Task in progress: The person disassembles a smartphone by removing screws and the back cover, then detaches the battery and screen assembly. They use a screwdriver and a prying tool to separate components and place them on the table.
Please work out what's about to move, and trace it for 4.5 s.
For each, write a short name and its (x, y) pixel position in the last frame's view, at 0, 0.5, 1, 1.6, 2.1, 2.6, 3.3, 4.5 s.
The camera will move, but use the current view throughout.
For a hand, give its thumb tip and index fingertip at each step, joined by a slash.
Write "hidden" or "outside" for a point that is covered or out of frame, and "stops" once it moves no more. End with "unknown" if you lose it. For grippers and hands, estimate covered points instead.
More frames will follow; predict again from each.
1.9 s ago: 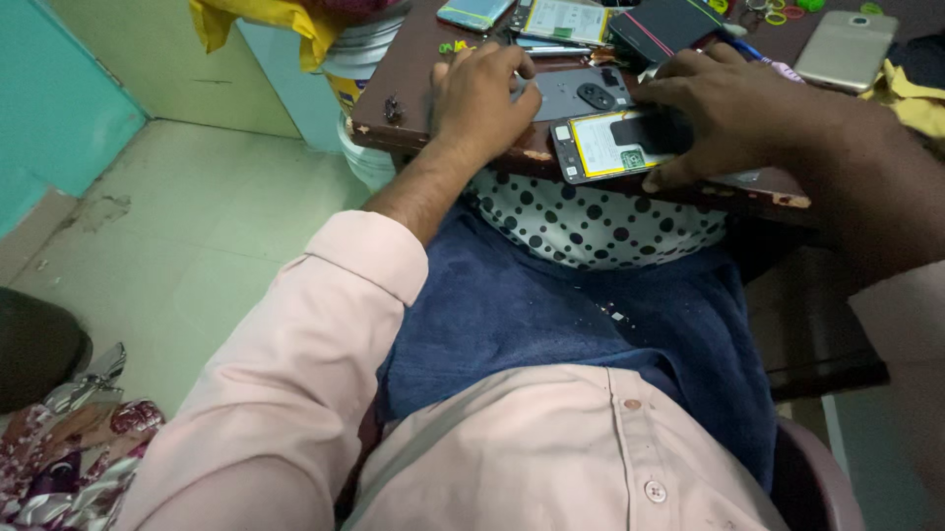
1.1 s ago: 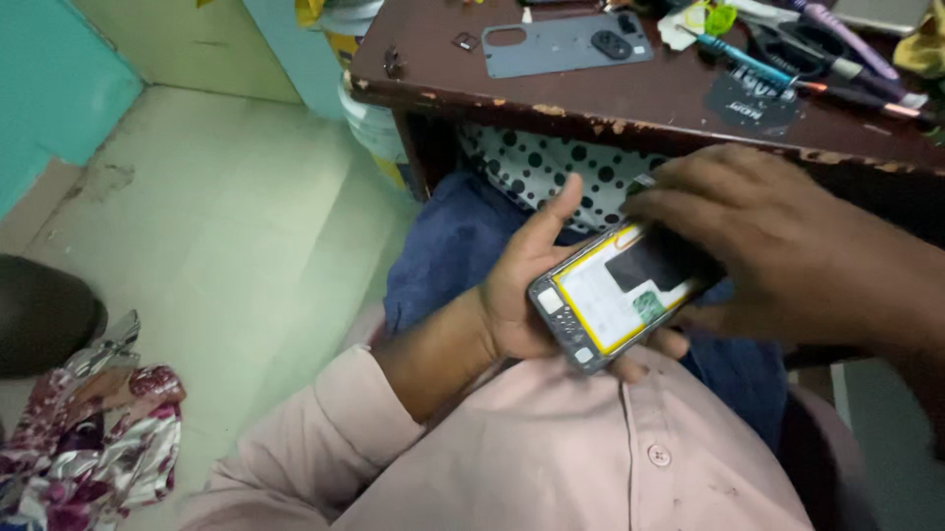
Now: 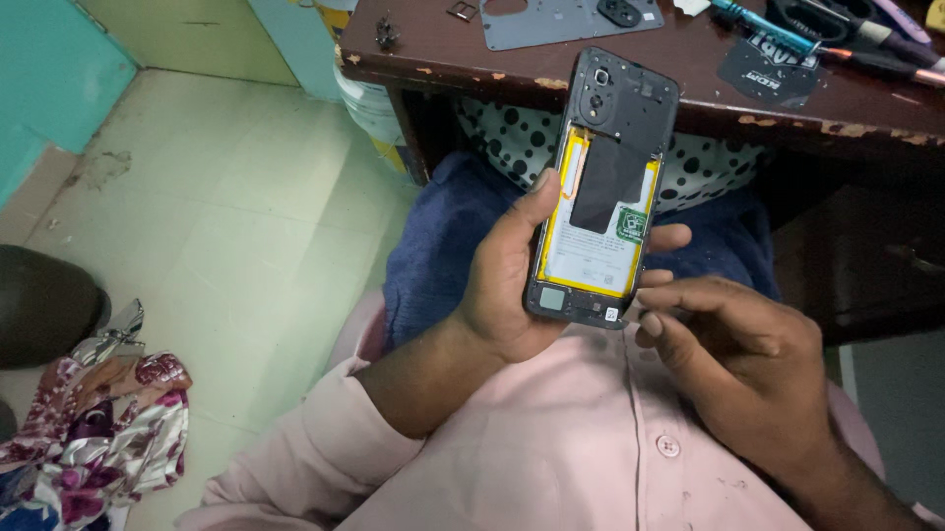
opened smartphone with yellow-edged battery: (602, 189) (601, 210) (583, 214) (581, 216) (591, 218) (600, 239) (602, 246) (602, 259)
small flat metal prying blade: (653, 310) (652, 318) (636, 316) (635, 314) (661, 292) (631, 313) hidden hidden
left hand: (539, 173)/(633, 178) (541, 192)/(629, 185) (529, 201)/(611, 185) (528, 201)/(614, 190) (540, 207)/(606, 199) (567, 221)/(603, 189) (572, 230)/(609, 204) (576, 231)/(613, 232)
right hand: (654, 328)/(644, 298) (658, 322)/(640, 304) (654, 315)/(644, 307) (651, 311)/(649, 308) (645, 342)/(653, 311) (642, 367)/(630, 334) (617, 386)/(630, 364) (621, 387)/(625, 361)

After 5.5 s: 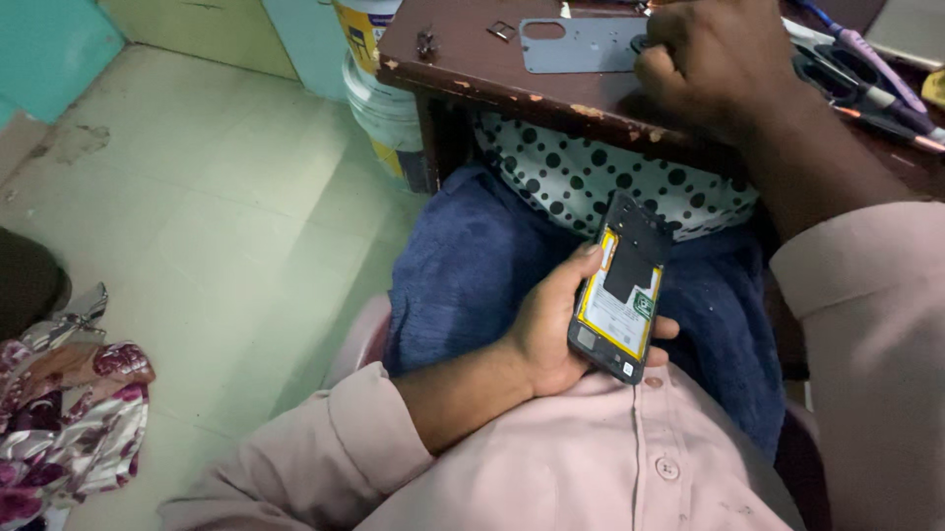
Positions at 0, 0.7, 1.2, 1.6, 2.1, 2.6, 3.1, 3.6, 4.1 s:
opened smartphone with yellow-edged battery: (620, 288) (623, 285) (652, 306) (654, 329) (649, 346) (644, 349) (643, 339) (640, 335) (639, 331)
small flat metal prying blade: hidden hidden (850, 195) (757, 304) hidden hidden hidden hidden hidden
left hand: (591, 246)/(645, 261) (593, 241)/(656, 262) (601, 256)/(685, 293) (624, 274)/(695, 334) (632, 289)/(680, 343) (630, 289)/(681, 350) (623, 278)/(682, 338) (617, 272)/(680, 320) (611, 268)/(672, 325)
right hand: (661, 63)/(680, 61) (696, 41)/(687, 35) (849, 219)/(888, 155) (778, 323)/(777, 303) (722, 330)/(721, 309) (712, 342)/(713, 312) (700, 328)/(700, 294) (666, 56)/(673, 37) (636, 61)/(638, 38)

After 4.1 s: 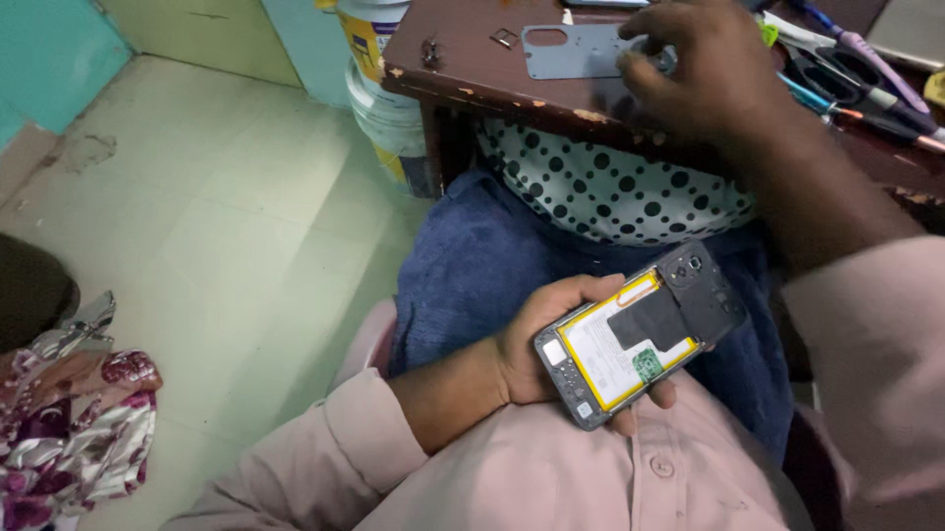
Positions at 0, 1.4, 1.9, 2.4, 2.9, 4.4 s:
opened smartphone with yellow-edged battery: (639, 335) (639, 347) (633, 350) stops
left hand: (611, 271)/(672, 329) (624, 297)/(678, 353) (620, 297)/(674, 358) (618, 297)/(671, 359) (618, 296)/(677, 362) (613, 294)/(676, 353)
right hand: (635, 64)/(637, 41) (716, 297)/(725, 277) (701, 311)/(713, 284) (705, 317)/(715, 286) (714, 321)/(716, 294) (702, 321)/(707, 297)

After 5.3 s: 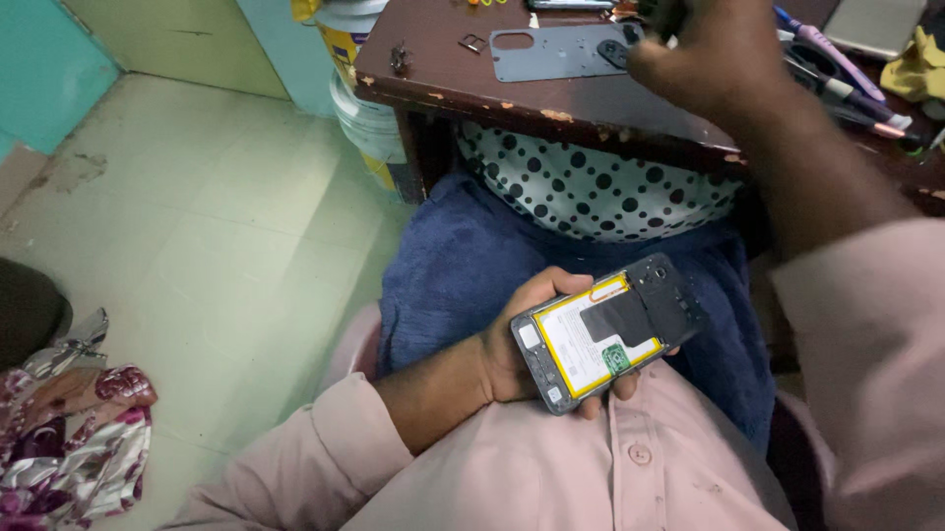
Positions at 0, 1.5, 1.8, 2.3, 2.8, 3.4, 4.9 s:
left hand: (585, 274)/(653, 329) (585, 281)/(658, 336) (591, 293)/(653, 349) (587, 286)/(650, 334) (588, 289)/(648, 343) (590, 291)/(647, 340) (584, 281)/(650, 333)
right hand: (639, 53)/(657, 43) (713, 319)/(708, 292) (689, 317)/(695, 294) (692, 301)/(692, 283) (686, 309)/(690, 294) (682, 322)/(687, 309) (701, 114)/(704, 115)

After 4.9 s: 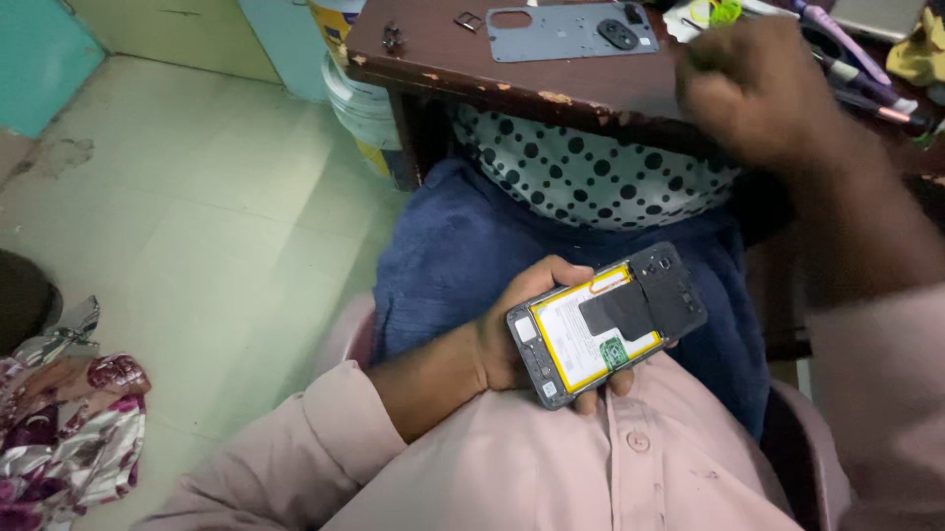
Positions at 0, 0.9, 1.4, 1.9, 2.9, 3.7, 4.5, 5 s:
opened smartphone with yellow-edged battery: (605, 324) (596, 316) (609, 323) (604, 332) (603, 332) (603, 335) (606, 336) (605, 345)
small flat metal prying blade: hidden hidden (734, 308) (707, 307) (711, 316) hidden (708, 327) hidden
left hand: (583, 268)/(650, 321) (571, 261)/(643, 313) (583, 269)/(662, 330) (584, 277)/(652, 328) (583, 277)/(656, 327) (584, 280)/(651, 336) (587, 280)/(660, 336) (596, 292)/(649, 346)
right hand: (705, 96)/(709, 97) (731, 194)/(722, 176) (719, 328)/(724, 299) (700, 322)/(709, 307) (715, 334)/(717, 320) (693, 332)/(705, 320) (719, 352)/(716, 321) (699, 344)/(708, 336)

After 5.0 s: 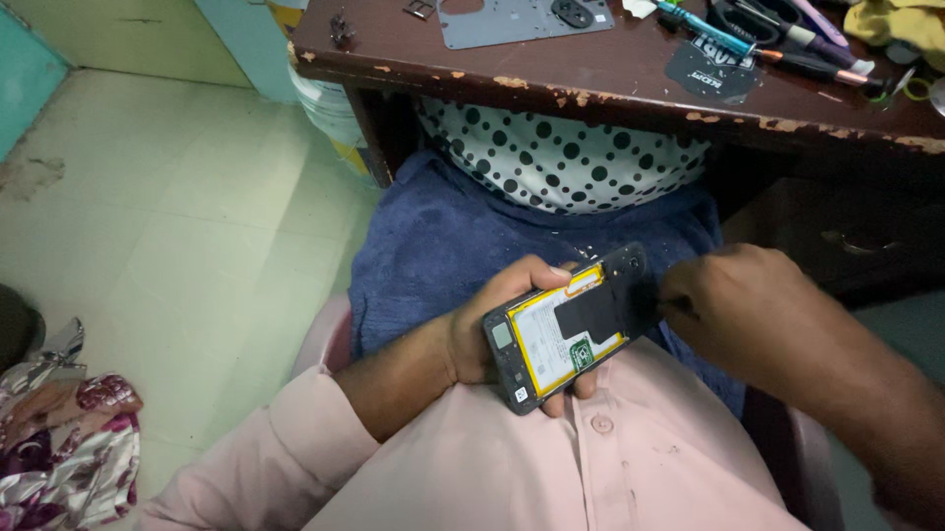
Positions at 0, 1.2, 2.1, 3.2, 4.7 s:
opened smartphone with yellow-edged battery: (573, 326) (551, 275) (554, 280) (540, 308) (540, 313)
teal precision screwdriver: (707, 31) (707, 31) (702, 10) (790, 281) (766, 283)
left hand: (559, 273)/(616, 323) (507, 231)/(605, 241) (500, 212)/(614, 233) (510, 247)/(624, 313) (520, 253)/(620, 303)
right hand: (670, 317)/(678, 308) (706, 91)/(693, 76) (727, 31)/(750, 7) (748, 280)/(855, 247) (756, 286)/(750, 237)

